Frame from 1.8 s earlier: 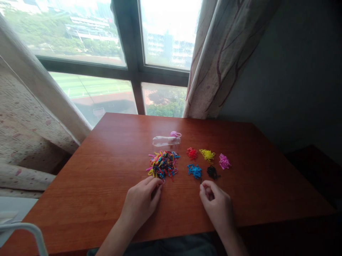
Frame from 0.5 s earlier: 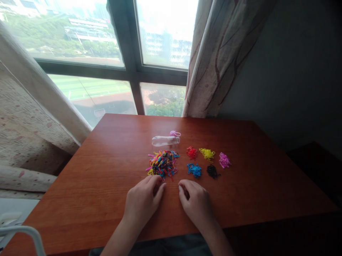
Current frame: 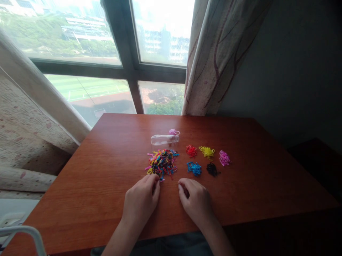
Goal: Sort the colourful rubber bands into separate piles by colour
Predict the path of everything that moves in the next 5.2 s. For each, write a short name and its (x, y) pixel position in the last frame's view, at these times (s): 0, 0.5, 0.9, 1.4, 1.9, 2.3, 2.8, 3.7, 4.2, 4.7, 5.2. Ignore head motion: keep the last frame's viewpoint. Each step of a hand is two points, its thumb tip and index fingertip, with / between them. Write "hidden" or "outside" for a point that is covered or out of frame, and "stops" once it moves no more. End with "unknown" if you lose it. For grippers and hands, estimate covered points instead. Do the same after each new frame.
blue rubber band: (161, 180) (161, 180) (161, 180) (161, 180) (162, 179) (183, 167) hidden hidden hidden hidden hidden
left hand: (157, 182)/(157, 182) (158, 182)/(159, 181) (161, 181)/(159, 183) (158, 181)/(159, 181) (160, 182)/(161, 183) (177, 170)/(178, 171) (182, 166)/(182, 167) (159, 185)/(158, 186) (156, 182)/(158, 180) stops
right hand: (183, 185)/(178, 188) (183, 186)/(178, 188) (183, 185)/(178, 188) (183, 186)/(178, 188) (183, 186)/(179, 188) (183, 186)/(180, 191) (183, 185)/(180, 190) (182, 185)/(178, 188) (178, 187)/(173, 187) (166, 181)/(163, 182) (166, 182)/(164, 185)

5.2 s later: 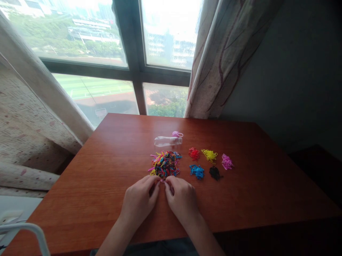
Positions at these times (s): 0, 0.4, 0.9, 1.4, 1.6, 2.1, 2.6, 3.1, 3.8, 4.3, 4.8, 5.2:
pink rubber band: (164, 182) (166, 186) (230, 164) hidden hidden hidden hidden hidden hidden hidden hidden hidden
black rubber band: hidden hidden hidden hidden hidden (164, 178) (163, 179) (163, 180) (187, 175) (219, 172) hidden hidden
left hand: (157, 184)/(161, 182) (157, 184)/(161, 182) (157, 183)/(160, 181) (157, 184)/(160, 182) (158, 184)/(161, 182) (161, 182)/(163, 179) (160, 183)/(162, 182) (160, 183)/(161, 183) (182, 174)/(186, 175) (214, 170)/(216, 169) (161, 174)/(162, 174) (151, 175)/(152, 169)
right hand: (169, 184)/(167, 187) (170, 186)/(168, 190) (233, 162)/(232, 164) (231, 165)/(231, 166) (209, 173)/(208, 175) (183, 190)/(180, 192) (182, 188)/(179, 192) (182, 190)/(179, 193) (183, 191)/(180, 195) (184, 193)/(180, 194) (184, 188)/(180, 191) (182, 181)/(179, 173)

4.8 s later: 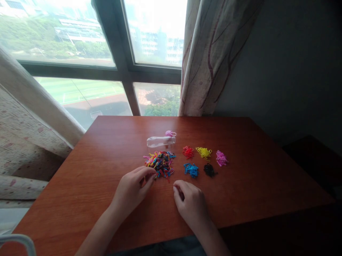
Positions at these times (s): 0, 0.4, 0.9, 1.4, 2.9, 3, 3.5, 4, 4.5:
left hand: (154, 176)/(155, 176) (144, 177)/(146, 171) (152, 183)/(156, 179) (142, 177)/(143, 171) (147, 181)/(150, 178) (147, 181)/(150, 178) (149, 183)/(151, 181) (149, 183)/(151, 180) (150, 186)/(152, 183)
right hand: (178, 188)/(174, 191) (177, 181)/(173, 173) (171, 179)/(166, 173) (176, 178)/(171, 174) (176, 179)/(173, 181) (177, 179)/(174, 181) (172, 180)/(171, 182) stops

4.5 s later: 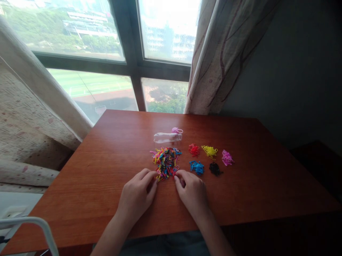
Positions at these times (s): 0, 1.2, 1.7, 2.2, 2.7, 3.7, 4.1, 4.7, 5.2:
pink rubber band: (174, 173) (175, 172) (179, 169) (230, 158) hidden hidden hidden hidden hidden
red rubber band: hidden hidden hidden (180, 169) (180, 169) (180, 169) (181, 168) (195, 147) hidden
left hand: (156, 179)/(158, 177) (156, 179)/(158, 177) (156, 179)/(158, 177) (155, 179)/(158, 177) (155, 179)/(158, 177) (175, 174)/(175, 174) (179, 171)/(178, 174) (192, 148)/(193, 149) (176, 164)/(178, 164)
right hand: (178, 177)/(176, 179) (181, 174)/(177, 175) (183, 172)/(181, 174) (233, 157)/(233, 158) (220, 165)/(220, 165) (189, 181)/(184, 181) stops

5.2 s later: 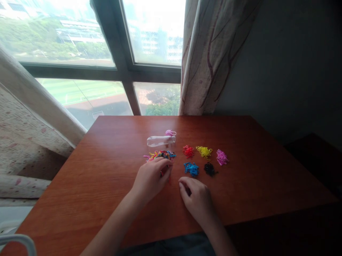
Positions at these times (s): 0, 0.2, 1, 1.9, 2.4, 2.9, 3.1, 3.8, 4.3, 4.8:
blue rubber band: hidden (169, 176) (168, 175) (172, 176) (193, 171) hidden hidden hidden hidden hidden
red rubber band: hidden hidden hidden (170, 183) (170, 183) (170, 183) (170, 183) (170, 183) (171, 183) (188, 148)
left hand: (169, 167)/(172, 168) (163, 180)/(165, 181) (157, 191)/(162, 192) (158, 190)/(161, 193) (158, 191)/(161, 192) (157, 191)/(160, 192) (158, 190)/(161, 192) (162, 189)/(163, 190) (167, 187)/(168, 190) (185, 150)/(184, 151)
right hand: (184, 183)/(179, 185) (183, 184)/(178, 185) (173, 177)/(168, 173) (180, 178)/(178, 177) (196, 172)/(196, 171) (192, 176)/(190, 176) (180, 181)/(176, 181) (177, 182)/(173, 184) stops

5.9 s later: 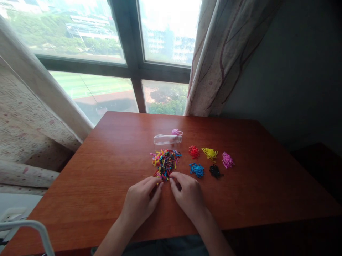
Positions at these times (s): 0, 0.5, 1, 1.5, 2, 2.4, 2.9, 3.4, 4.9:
black rubber band: hidden (168, 175) (170, 173) (179, 175) (217, 171) hidden hidden hidden hidden
left hand: (160, 186)/(162, 185) (161, 185)/(163, 185) (161, 185)/(163, 186) (161, 186)/(163, 186) (161, 186)/(162, 187) (161, 186)/(163, 187) (160, 185)/(163, 183) (167, 184)/(169, 185) (177, 172)/(177, 176)
right hand: (173, 180)/(169, 179) (173, 180)/(168, 179) (175, 176)/(171, 176) (185, 177)/(182, 179) (221, 173)/(220, 173) (214, 176)/(212, 174) (183, 186)/(177, 186) (183, 186)/(177, 187) (183, 187)/(178, 190)

